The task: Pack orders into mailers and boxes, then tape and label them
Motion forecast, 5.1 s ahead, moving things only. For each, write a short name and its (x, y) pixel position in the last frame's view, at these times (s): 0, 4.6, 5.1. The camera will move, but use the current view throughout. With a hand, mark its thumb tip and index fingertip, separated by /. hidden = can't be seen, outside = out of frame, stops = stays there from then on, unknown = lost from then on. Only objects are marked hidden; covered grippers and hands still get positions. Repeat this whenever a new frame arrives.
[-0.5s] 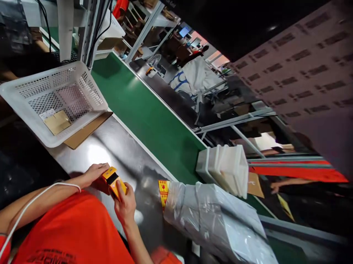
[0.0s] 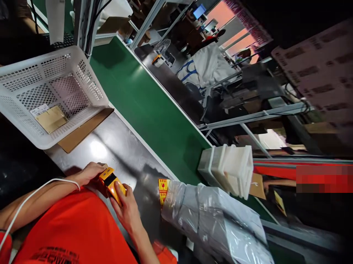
small brown cardboard box: (99, 182) (99, 166) (97, 164)
yellow tape dispenser: (113, 186) (151, 209) (151, 209)
right hand: (113, 198)/(114, 182) (101, 169)/(102, 170) unknown

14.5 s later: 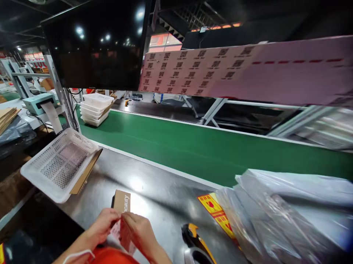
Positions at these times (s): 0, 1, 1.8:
white shipping label: (116, 230) (115, 237) (116, 237)
right hand: (128, 218)/(123, 221) (123, 223)/(121, 224) (123, 225)/(120, 223)

